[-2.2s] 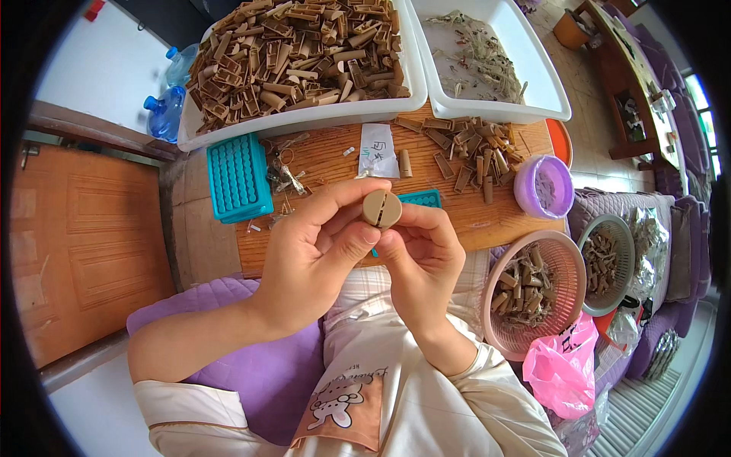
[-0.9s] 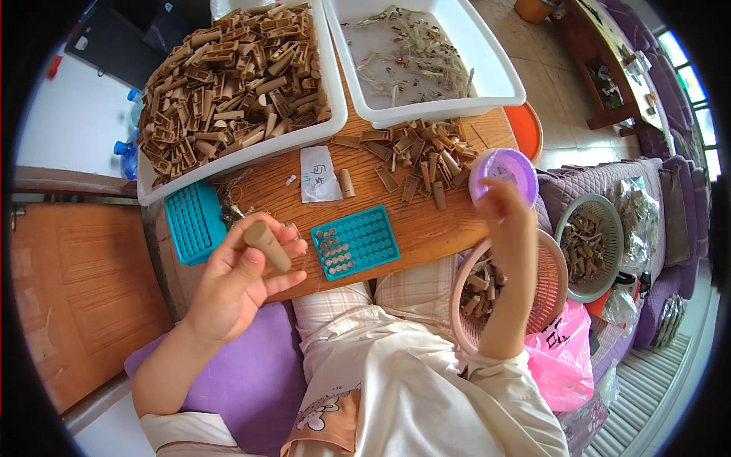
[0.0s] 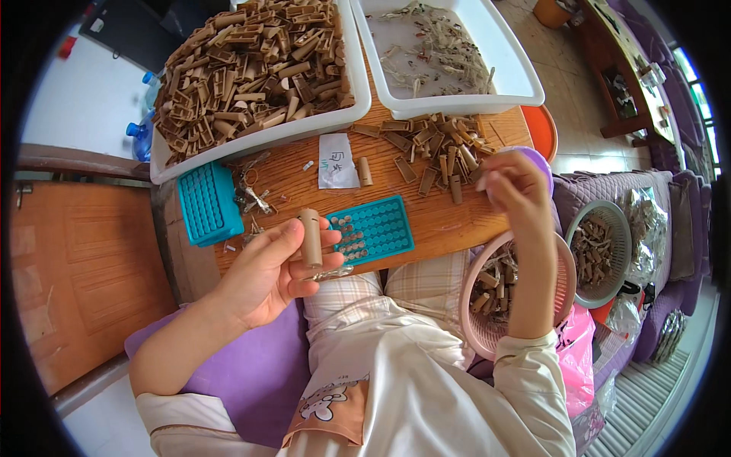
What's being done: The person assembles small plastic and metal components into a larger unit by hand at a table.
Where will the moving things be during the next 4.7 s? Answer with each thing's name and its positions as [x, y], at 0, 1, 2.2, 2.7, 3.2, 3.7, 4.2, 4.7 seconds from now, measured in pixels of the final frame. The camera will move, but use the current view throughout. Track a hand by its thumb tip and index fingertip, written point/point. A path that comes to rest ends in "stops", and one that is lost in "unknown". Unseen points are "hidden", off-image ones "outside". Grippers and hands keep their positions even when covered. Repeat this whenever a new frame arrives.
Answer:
brown cork-shaped light unit: [310, 238] [322, 276] [330, 286] [325, 285] [327, 274] [331, 279] [506, 262] hidden
left hand: [293, 216]/[323, 225] [312, 254]/[343, 245] [324, 270]/[349, 256] [313, 269]/[339, 253] [318, 272]/[340, 236] [330, 298]/[332, 262] [311, 202]/[319, 184] [301, 94]/[306, 93]
right hand: [488, 175]/[483, 168] [353, 247]/[357, 245] [346, 263]/[351, 263] [336, 264]/[345, 267] [348, 258]/[353, 261] [341, 268]/[351, 273] [527, 257]/[525, 251] [520, 194]/[514, 179]

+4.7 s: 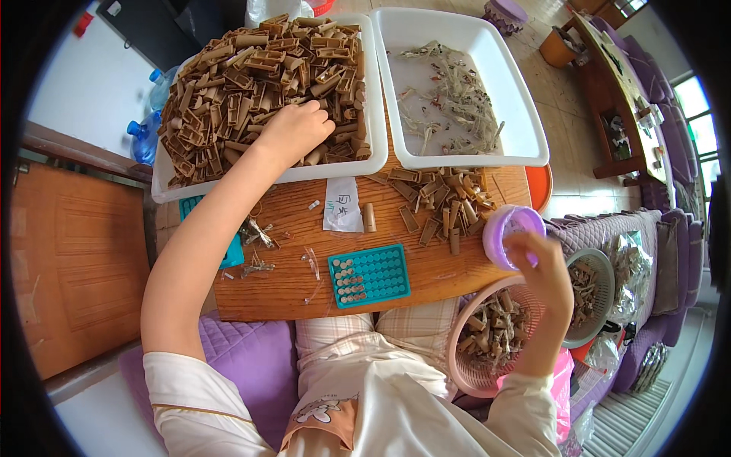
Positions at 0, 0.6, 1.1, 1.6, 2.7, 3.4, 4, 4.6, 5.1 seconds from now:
brown plastic housing half: hidden hidden [317, 289] [301, 340] [312, 345] [304, 334] [298, 345] [293, 338] [287, 325]
bundled LED wire with small circuit board: hidden hidden hidden hidden hidden [384, 259] [319, 329] [321, 319] [337, 298]
small silver wire bundle: hidden hidden hidden hidden hidden [356, 247] [329, 286] [337, 276] hidden
left hand: [314, 131]/[319, 131] [282, 136]/[291, 114] [327, 309]/[327, 280] [318, 354]/[322, 335] [326, 358]/[330, 342] [345, 342]/[335, 291] [344, 359]/[344, 317] [332, 348]/[320, 318] [322, 329]/[320, 293]
right hand: [514, 253]/[511, 240] [423, 102]/[427, 95] [489, 56]/[486, 57] [495, 74]/[492, 72] [499, 86]/[495, 86] [487, 160]/[464, 155] [428, 245]/[395, 225] [338, 329]/[341, 293] [363, 312]/[360, 299]

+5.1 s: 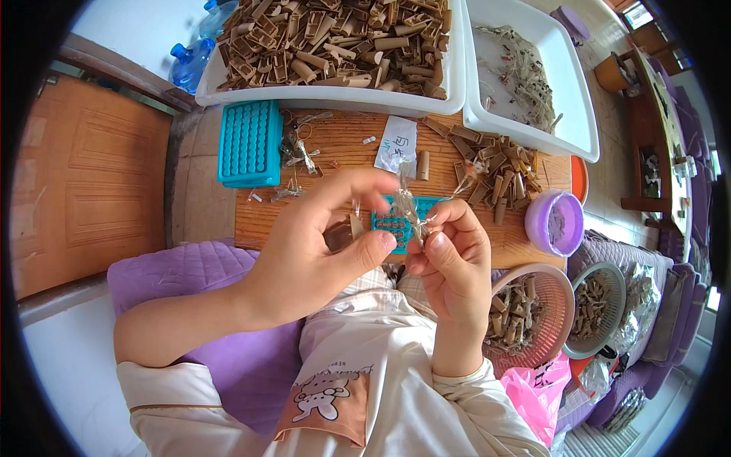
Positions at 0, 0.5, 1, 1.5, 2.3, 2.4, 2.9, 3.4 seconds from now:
brown plastic housing half: [343, 234] [361, 241] [358, 239] [359, 237] [345, 223] [350, 223] hidden hidden
bundled LED wire with small circuit board: [409, 214] [386, 214] [403, 213] [432, 192] [525, 188] [530, 189] [553, 209] [561, 223]
left hand: [388, 243]/[388, 206] [409, 264]/[393, 205] [397, 256]/[384, 238] [399, 262]/[386, 241] [368, 231]/[361, 227] [373, 235]/[365, 229] [450, 181]/[442, 166] [496, 205]/[492, 204]
right hand: [436, 234]/[433, 221] [417, 235]/[413, 228] [430, 237]/[442, 226] [442, 224]/[460, 225] [526, 212]/[536, 216] [532, 213]/[541, 217] [556, 235]/[564, 238] [564, 248]/[570, 248]

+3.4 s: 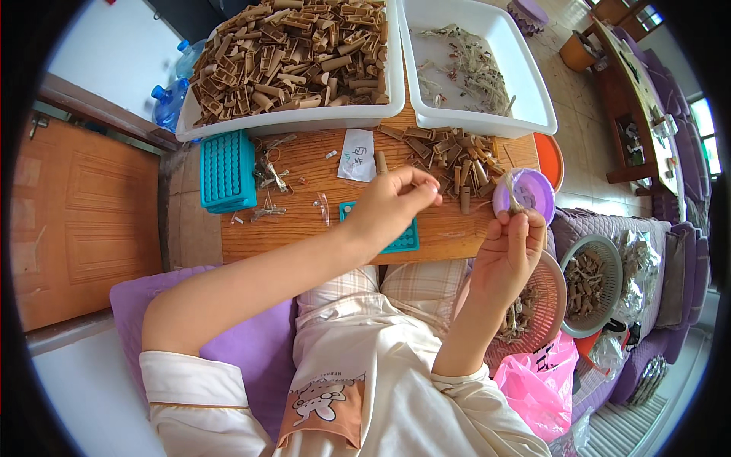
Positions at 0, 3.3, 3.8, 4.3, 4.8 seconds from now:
brown plastic housing half: hidden [356, 299] [358, 299] [365, 269] [336, 276]
bundled LED wire with small circuit board: [511, 193] [390, 280] [388, 276] [386, 273] [345, 281]
left hand: [439, 188]/[439, 190] [381, 301]/[363, 291] [381, 295]/[364, 285] [370, 282]/[362, 248] [351, 302]/[332, 262]

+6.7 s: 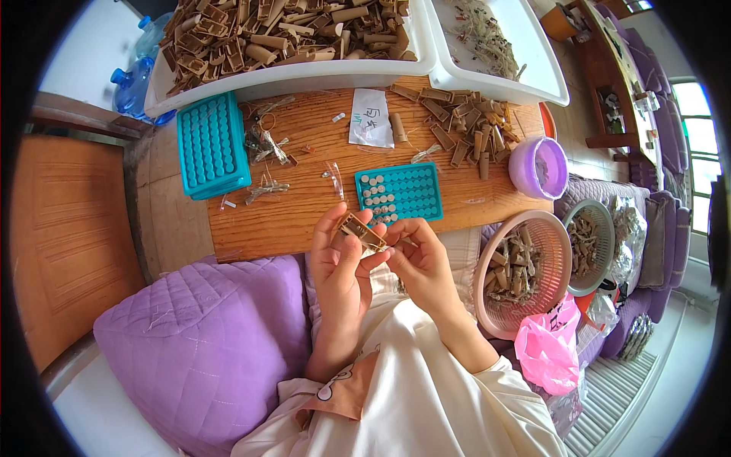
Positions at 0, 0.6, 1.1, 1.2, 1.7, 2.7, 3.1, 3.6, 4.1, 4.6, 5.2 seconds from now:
brown plastic housing half: [362, 233] [376, 226] [343, 223] [343, 223] [363, 230] [361, 233] [362, 233] [361, 232] [372, 239] [385, 241] [393, 247]
left hand: [351, 236]/[341, 206] [371, 233]/[362, 209] [337, 223]/[331, 201] [334, 221]/[330, 199] [352, 223]/[355, 204] [358, 224]/[364, 210] [358, 225]/[364, 210] [358, 224]/[362, 208] [372, 236]/[372, 214] [388, 246]/[389, 224] [396, 254]/[399, 233]
right hand: [384, 252]/[391, 232] [384, 236]/[384, 211] [393, 212]/[392, 196] [403, 205]/[404, 192] [399, 202]/[399, 194] [395, 207]/[398, 197] [399, 206]/[401, 200] [407, 198]/[409, 192] [399, 224]/[402, 204] [406, 251]/[401, 236] [413, 252]/[408, 240]

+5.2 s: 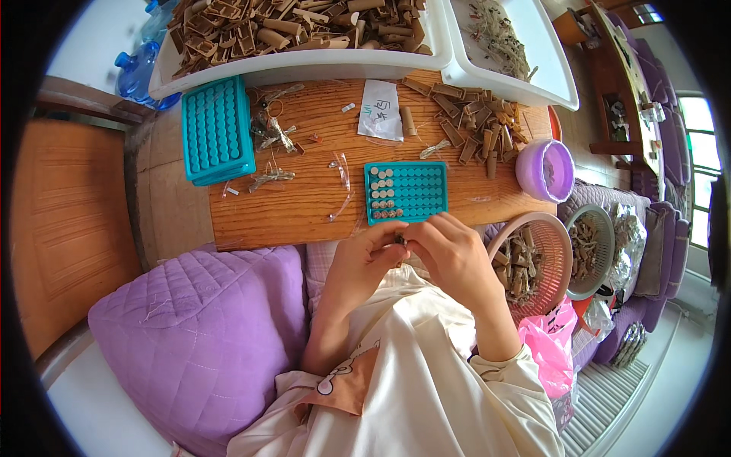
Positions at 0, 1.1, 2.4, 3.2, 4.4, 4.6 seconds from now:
brown plastic housing half: [399, 241] [384, 236] [388, 234] [380, 224] [389, 227] [387, 229]
brown plastic cover half: [451, 131] [451, 131] hidden [416, 206] [403, 232] [401, 234]
left hand: [402, 249]/[405, 228] [385, 234]/[389, 214] [391, 234]/[395, 215] [365, 229]/[365, 197] [399, 243]/[389, 209] [396, 242]/[389, 207]
right hand: [420, 248]/[416, 235] [403, 230]/[409, 221] [448, 133]/[461, 122] [430, 213]/[439, 191] [405, 246]/[415, 229] [402, 249]/[411, 232]

